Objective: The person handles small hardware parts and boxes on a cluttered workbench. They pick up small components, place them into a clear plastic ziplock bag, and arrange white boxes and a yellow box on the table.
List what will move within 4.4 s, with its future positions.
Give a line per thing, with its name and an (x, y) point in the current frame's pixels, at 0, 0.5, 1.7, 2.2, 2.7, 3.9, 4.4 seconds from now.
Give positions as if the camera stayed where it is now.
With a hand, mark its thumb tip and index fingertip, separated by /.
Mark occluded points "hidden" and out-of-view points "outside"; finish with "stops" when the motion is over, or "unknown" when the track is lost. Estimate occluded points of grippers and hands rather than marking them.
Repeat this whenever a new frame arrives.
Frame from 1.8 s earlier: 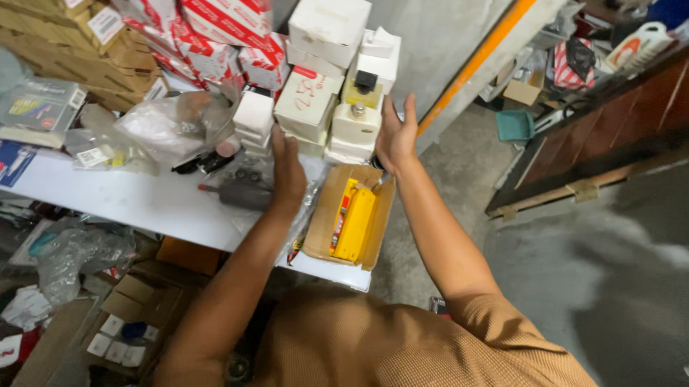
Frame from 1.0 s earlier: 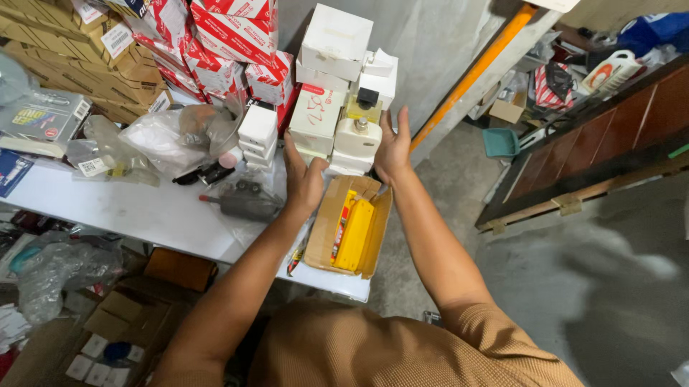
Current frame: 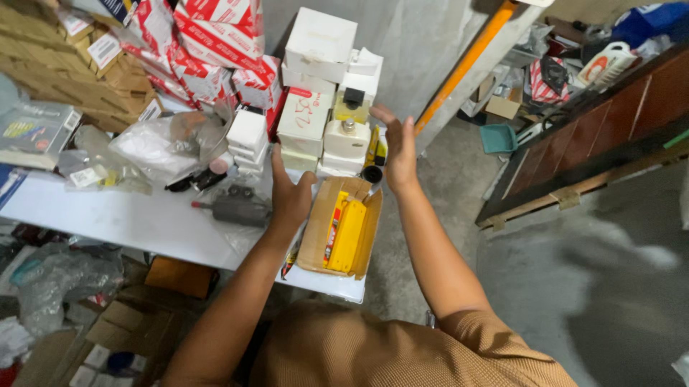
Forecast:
small white box: (247, 130) (247, 130) (247, 130) (247, 130) (255, 135) (293, 98) (304, 100)
small white box: (247, 152) (247, 152) (247, 152) (247, 152) (253, 159) (283, 120) (284, 115)
left hand: (311, 177)/(279, 145) (313, 183)/(283, 147) (235, 196)/(224, 174) (237, 187)/(240, 171) (240, 170)/(253, 163) (285, 140)/(278, 107) (263, 77)/(280, 62)
right hand: (412, 121)/(374, 111) (398, 100)/(373, 85) (233, 262)/(246, 216) (289, 180)/(282, 165) (286, 159)/(278, 145) (290, 128)/(311, 108) (333, 91)/(350, 57)

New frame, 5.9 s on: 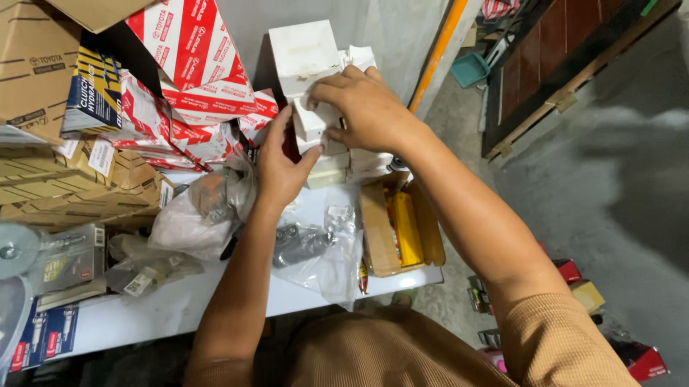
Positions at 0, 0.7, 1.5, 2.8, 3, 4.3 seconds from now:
small white box: (317, 114) (331, 115) (321, 123) stops
small white box: (308, 141) (301, 126) (284, 133) stops
small white box: hidden hidden (279, 189) (281, 190) (260, 140) (298, 114)
small white box: hidden hidden hidden (307, 206) (315, 119) (329, 104)
left hand: (319, 149)/(289, 106) (312, 144)/(285, 111) (299, 197)/(266, 182) (306, 199)/(267, 174) (291, 142)/(249, 124) (321, 131)/(277, 101)
right hand: (335, 138)/(316, 106) (346, 135)/(328, 103) (327, 212)/(319, 191) (319, 212)/(297, 158) (326, 145)/(312, 95) (345, 125)/(341, 101)

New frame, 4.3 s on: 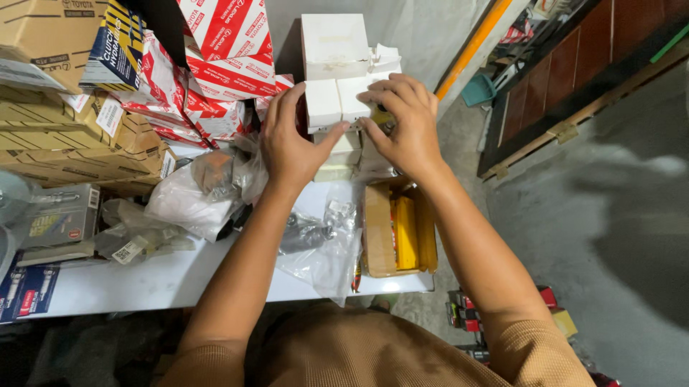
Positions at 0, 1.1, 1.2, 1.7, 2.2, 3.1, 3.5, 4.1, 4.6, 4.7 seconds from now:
small white box: (323, 103) (282, 140) (295, 149) (312, 127) (299, 124) (320, 100) (319, 88) (325, 104) stops
small white box: (354, 98) (347, 93) (347, 93) (347, 93) (347, 93) (387, 95) (345, 128) (354, 102) stops
left hand: (339, 125)/(301, 87) (277, 116)/(275, 116) (293, 123)/(285, 126) (306, 154)/(305, 112) (307, 142)/(292, 96) (320, 122)/(282, 74) (347, 144)/(343, 100) (333, 126)/(325, 88) (325, 124)/(304, 86) (325, 124)/(303, 87)
right hand: (364, 122)/(365, 98) (340, 158)/(323, 117) (324, 175)/(306, 116) (319, 161)/(323, 101) (330, 144)/(323, 109) (399, 100)/(430, 61) (354, 150)/(363, 107) (365, 132)/(363, 100) (360, 124)/(357, 102) (361, 122)/(358, 102)

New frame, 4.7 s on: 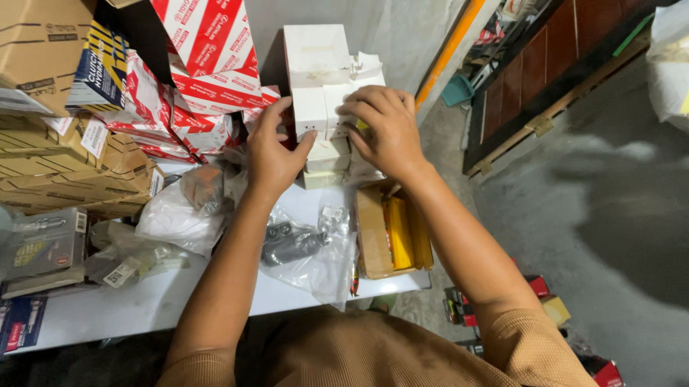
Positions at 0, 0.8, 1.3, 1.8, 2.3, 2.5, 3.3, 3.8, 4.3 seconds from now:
white bottle with pink cap: hidden (253, 215) (253, 215) (253, 215) (247, 220) (244, 223) (423, 135) (378, 111) (378, 110)
left hand: (312, 132)/(288, 98) (225, 196)/(212, 187) (216, 243)/(187, 225) (211, 190)/(201, 179) (266, 215)/(242, 205) (258, 218)/(241, 207) (382, 290)/(367, 262) (350, 311)/(331, 287) (343, 301)/(325, 281)
right hand: (348, 129)/(344, 110) (362, 181)/(365, 161) (285, 293)/(272, 268) (300, 314)/(292, 290) (327, 335)/(319, 313) (357, 330)/(347, 310) (418, 145)/(426, 120) (376, 121)/(379, 98) (379, 130)/(384, 98)

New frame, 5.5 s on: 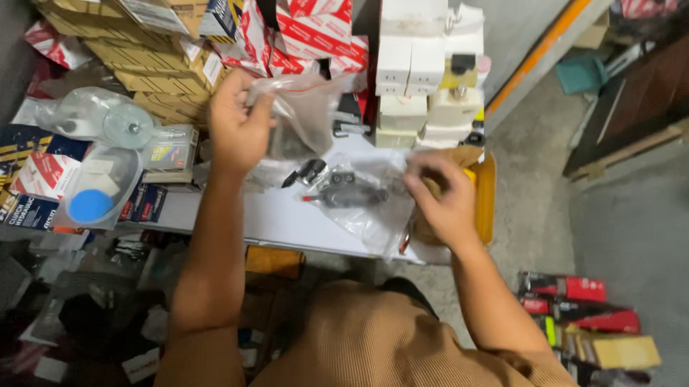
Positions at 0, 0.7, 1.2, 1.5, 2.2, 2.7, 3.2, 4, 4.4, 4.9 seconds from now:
clear ziplock bag of parts with red seal: (298, 116) (348, 154) (400, 171) (419, 176) (469, 179) (465, 179) (440, 174) (548, 176) (521, 155) (509, 138)
bagged dark part with red tip: (352, 195) (352, 195) (352, 195) (352, 195) (352, 195) (352, 195) (352, 195) (363, 201) (347, 212) (291, 224)
left hand: (270, 95)/(264, 94) (292, 100)/(288, 90) (383, 252)/(373, 201) (396, 249)/(393, 212) (424, 236)/(427, 208) (417, 242)/(415, 202) (390, 236)/(386, 194) (348, 228)/(348, 187) (321, 234)/(320, 215) (263, 243)/(259, 236)
right hand: (405, 179)/(413, 157) (406, 176)/(377, 160) (462, 190)/(424, 165) (480, 201)/(439, 177) (496, 230)/(479, 197) (477, 253)/(477, 201) (449, 266)/(443, 208) (534, 223)/(539, 185) (507, 202)/(509, 172) (498, 190)/(493, 165)

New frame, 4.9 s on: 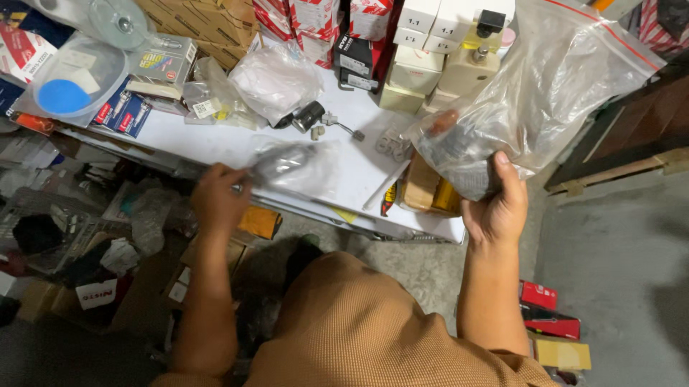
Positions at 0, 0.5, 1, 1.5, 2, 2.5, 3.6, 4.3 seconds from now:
clear ziplock bag of parts with red seal: (524, 108) (549, 115) (605, 146) (594, 143) (622, 170) (615, 177) (596, 174) (594, 181)
bagged dark part with red tip: (282, 164) (256, 144) (265, 146) stops
black cylindrical part: (308, 116) (308, 116) (325, 109) (384, 125) (400, 137) (400, 125) (410, 122) (410, 122)
black and white KYB sticker: (384, 186) (384, 186) (384, 186) (384, 186) (384, 186) (384, 186) (395, 173) (397, 176)
left hand: (249, 180)/(246, 172) (235, 157)/(227, 130) (321, 120)/(326, 96) (392, 137)/(387, 112) (398, 158)/(406, 119) (394, 138)/(400, 110) (391, 192)/(384, 168) (389, 178)/(388, 165)
right hand: (501, 158)/(501, 134) (523, 167)/(529, 138) (569, 193)/(577, 164) (557, 193)/(570, 165) (582, 215)/(587, 191) (579, 220)/(587, 198) (560, 216)/(567, 194) (559, 224)/(565, 202)

